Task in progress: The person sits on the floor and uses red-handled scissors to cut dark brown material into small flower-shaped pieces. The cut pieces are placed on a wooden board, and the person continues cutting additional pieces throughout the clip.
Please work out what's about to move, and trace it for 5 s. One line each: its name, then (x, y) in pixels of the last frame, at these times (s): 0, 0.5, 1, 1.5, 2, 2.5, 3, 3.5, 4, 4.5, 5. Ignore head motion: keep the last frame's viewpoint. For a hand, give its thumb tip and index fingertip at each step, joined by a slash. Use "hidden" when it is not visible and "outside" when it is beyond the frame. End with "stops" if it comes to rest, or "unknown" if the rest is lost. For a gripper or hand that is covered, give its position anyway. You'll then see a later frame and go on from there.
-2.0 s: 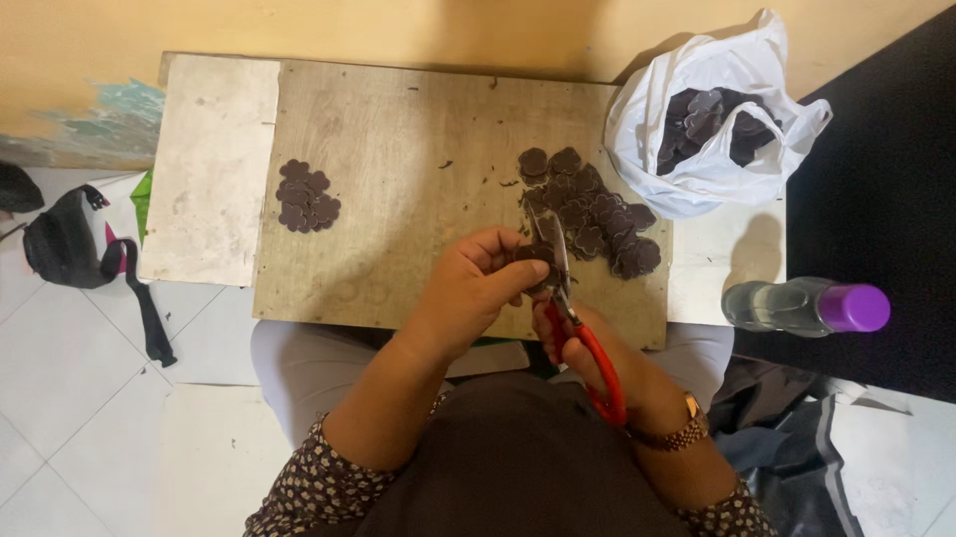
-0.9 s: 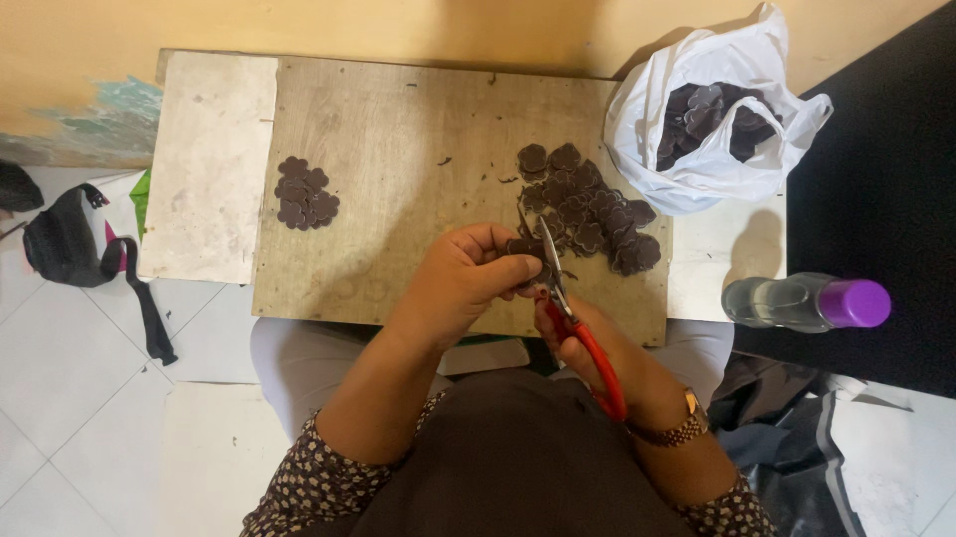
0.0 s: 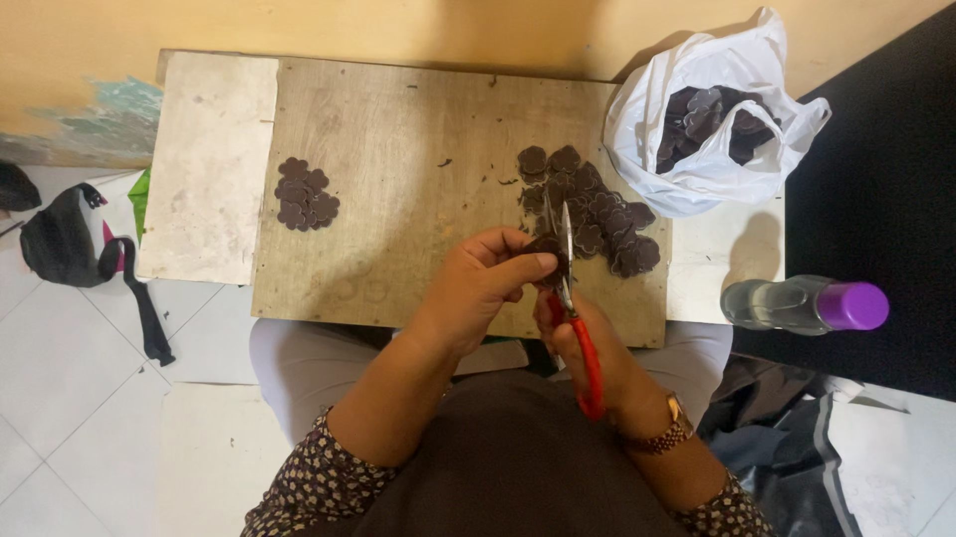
red-handled scissors: (569, 307) (569, 302) (565, 303) (564, 301) (579, 255) (592, 246) (582, 267) stops
dark brown flower-shaped piece: (544, 258) (548, 255) (537, 255) (533, 253) (547, 195) (558, 179) (541, 201) (537, 200) (528, 206) (523, 206) (529, 189)
left hand: (544, 260)/(543, 259) (549, 259)/(547, 254) (535, 257)/(535, 250) (533, 251)/(532, 247) (545, 195)/(549, 193) (561, 183)/(567, 176) (545, 205)/(550, 199) (545, 200)/(550, 197) (537, 209)/(547, 204) (537, 208)/(544, 202) (538, 194)/(541, 171)
right hand: (566, 333)/(541, 324) (561, 324)/(545, 325) (559, 322)/(548, 333) (555, 315)/(548, 331) (574, 262)/(562, 295) (589, 259)/(559, 274) (575, 282)/(556, 296) (576, 281)/(559, 298) (569, 286)/(557, 301) (566, 285)/(557, 304) (564, 278)/(551, 294)

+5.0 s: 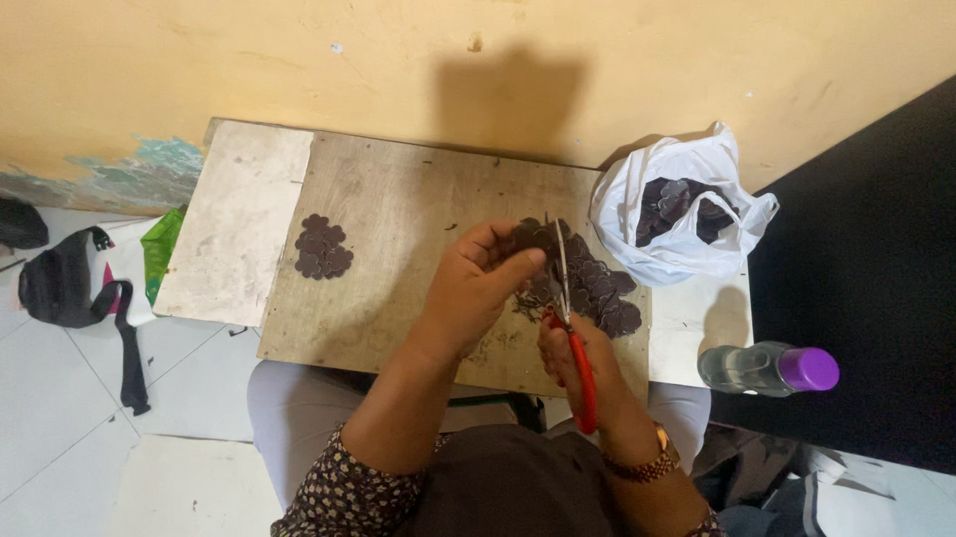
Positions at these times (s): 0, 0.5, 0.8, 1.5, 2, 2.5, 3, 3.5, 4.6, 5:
left hand: (534, 255)/(537, 236) (538, 256)/(539, 257) (541, 261)/(544, 262) (535, 262)/(537, 266) (536, 266)/(543, 267) (535, 263)/(542, 264) (532, 266)/(537, 270) (532, 274)/(540, 269) (538, 282)/(546, 283) (533, 282)/(545, 281)
right hand: (555, 329)/(543, 345) (550, 329)/(539, 343) (556, 330)/(542, 340) (553, 330)/(544, 346) (549, 339)/(544, 350) (553, 334)/(545, 351) (553, 337)/(544, 356) (550, 347)/(552, 359) (557, 353)/(539, 359) (560, 353)/(549, 365)

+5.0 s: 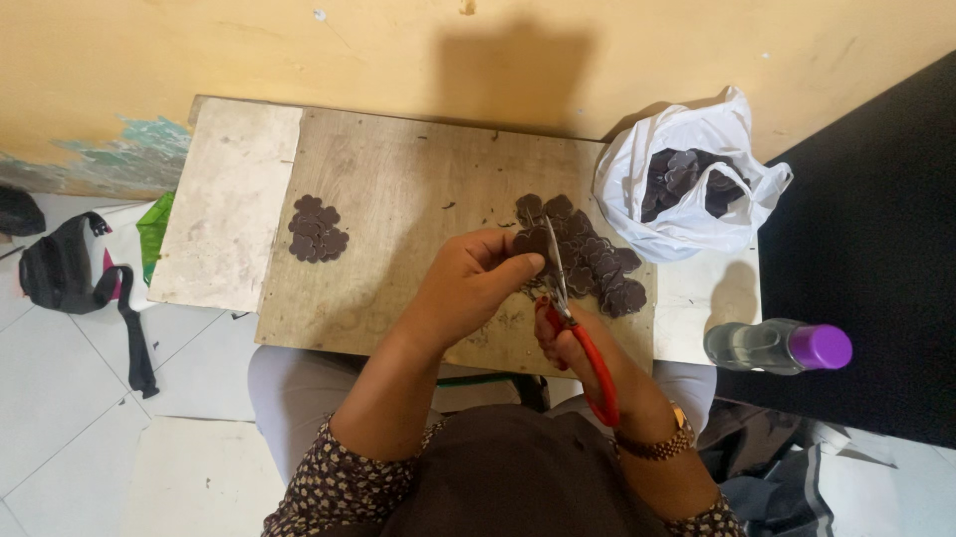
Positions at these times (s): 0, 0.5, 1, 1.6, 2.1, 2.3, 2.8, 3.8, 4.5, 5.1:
dark brown flower-shaped piece: (532, 249) (548, 259) (544, 259) (535, 259) (532, 263) (534, 265) (534, 261) (554, 272) stops
left hand: (533, 262)/(546, 261) (547, 263)/(547, 257) (548, 273)/(543, 257) (538, 265)/(527, 252) (535, 269)/(522, 246) (537, 270)/(523, 250) (536, 268)/(522, 245) (558, 271)/(552, 264) (549, 270)/(546, 265) (554, 264)/(550, 255)
right hand: (562, 336)/(551, 348) (572, 345)/(544, 350) (556, 350)/(539, 336) (567, 347)/(548, 344) (574, 364)/(545, 344) (563, 361)/(544, 338) (568, 355)/(555, 345) (583, 356)/(544, 319) (576, 354)/(541, 333) (574, 349)/(540, 325)

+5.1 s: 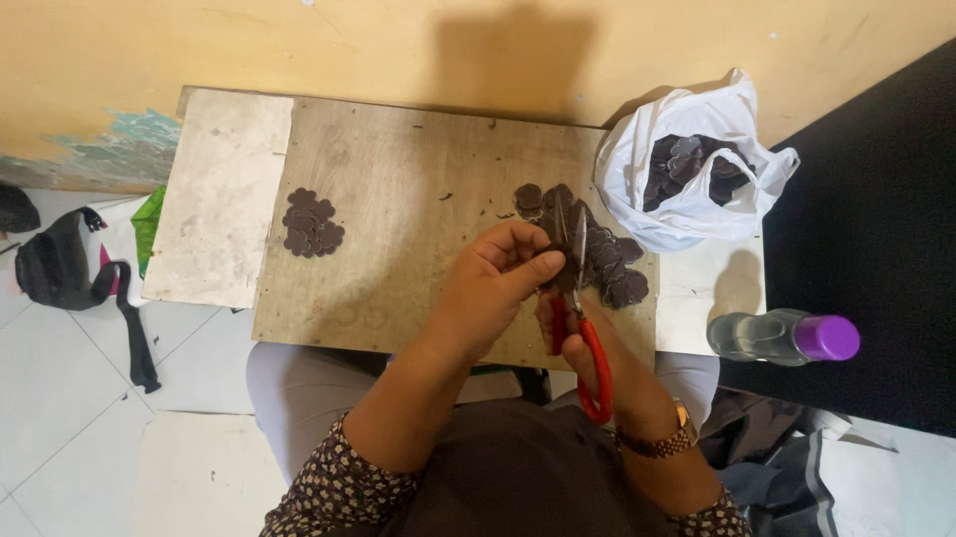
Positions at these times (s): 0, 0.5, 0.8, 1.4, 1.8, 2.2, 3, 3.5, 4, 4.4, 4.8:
dark brown flower-shaped piece: (557, 265) (557, 263) (556, 260) (551, 259) (547, 260) (542, 257) (527, 242) (548, 250) stops
right hand: (575, 344)/(540, 319) (566, 329)/(541, 320) (559, 321)/(543, 317) (565, 317)/(550, 326) (564, 317)/(547, 323) (562, 316)/(557, 334) (553, 330)/(548, 330) (562, 323)/(543, 321) (568, 329)/(544, 322) (565, 328)/(546, 322) (562, 320)/(548, 322)

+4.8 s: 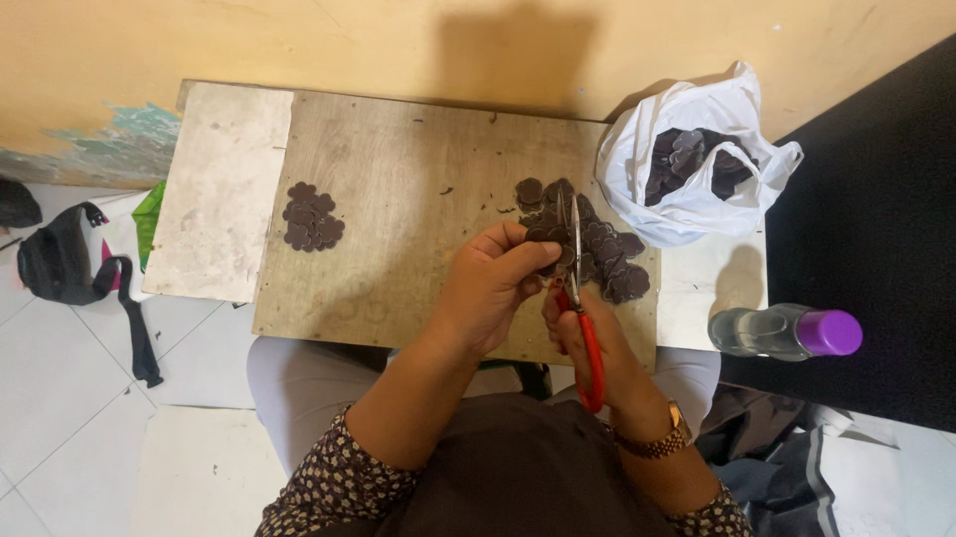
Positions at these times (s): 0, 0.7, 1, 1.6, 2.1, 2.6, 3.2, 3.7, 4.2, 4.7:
dark brown flower-shaped piece: (550, 245) (545, 242) (533, 235) (533, 236) (539, 235) (538, 235) (532, 231) (523, 233) (522, 237) (525, 241)
left hand: (550, 245)/(539, 244) (546, 243)/(539, 237) (533, 247)/(537, 236) (539, 246)/(537, 242) (544, 243)/(541, 242) (542, 242)/(540, 238) (534, 240)/(532, 232) (530, 240)/(525, 240) (532, 242)/(520, 217) (534, 251)/(514, 222)

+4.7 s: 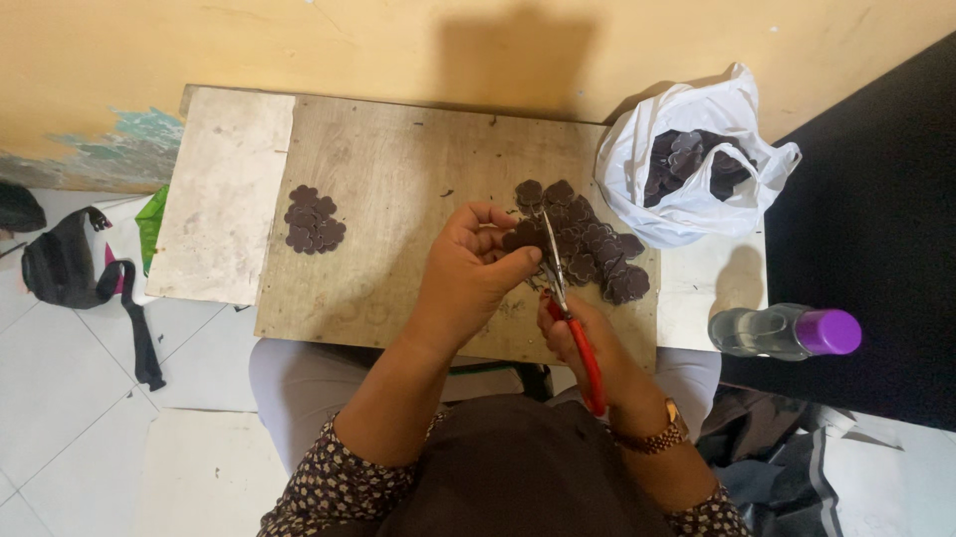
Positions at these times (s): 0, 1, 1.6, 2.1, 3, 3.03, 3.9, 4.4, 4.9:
dark brown flower-shaped piece: (524, 242) (510, 251) (508, 262) (508, 261) (535, 256) (536, 256) (548, 267) stops
left hand: (533, 252)/(514, 223) (513, 260)/(495, 222) (513, 270)/(496, 234) (514, 267)/(492, 235) (530, 260)/(525, 244) (532, 262)/(527, 245) (548, 273)/(543, 270) (555, 275)/(548, 272) (550, 268)/(551, 259)
right hand: (553, 326)/(546, 334) (546, 333)/(545, 343) (546, 343)/(550, 346) (549, 337)/(552, 346) (563, 341)/(528, 305) (562, 341)/(530, 309) (571, 349)/(538, 335) (567, 339)/(538, 316) (559, 332)/(544, 322)

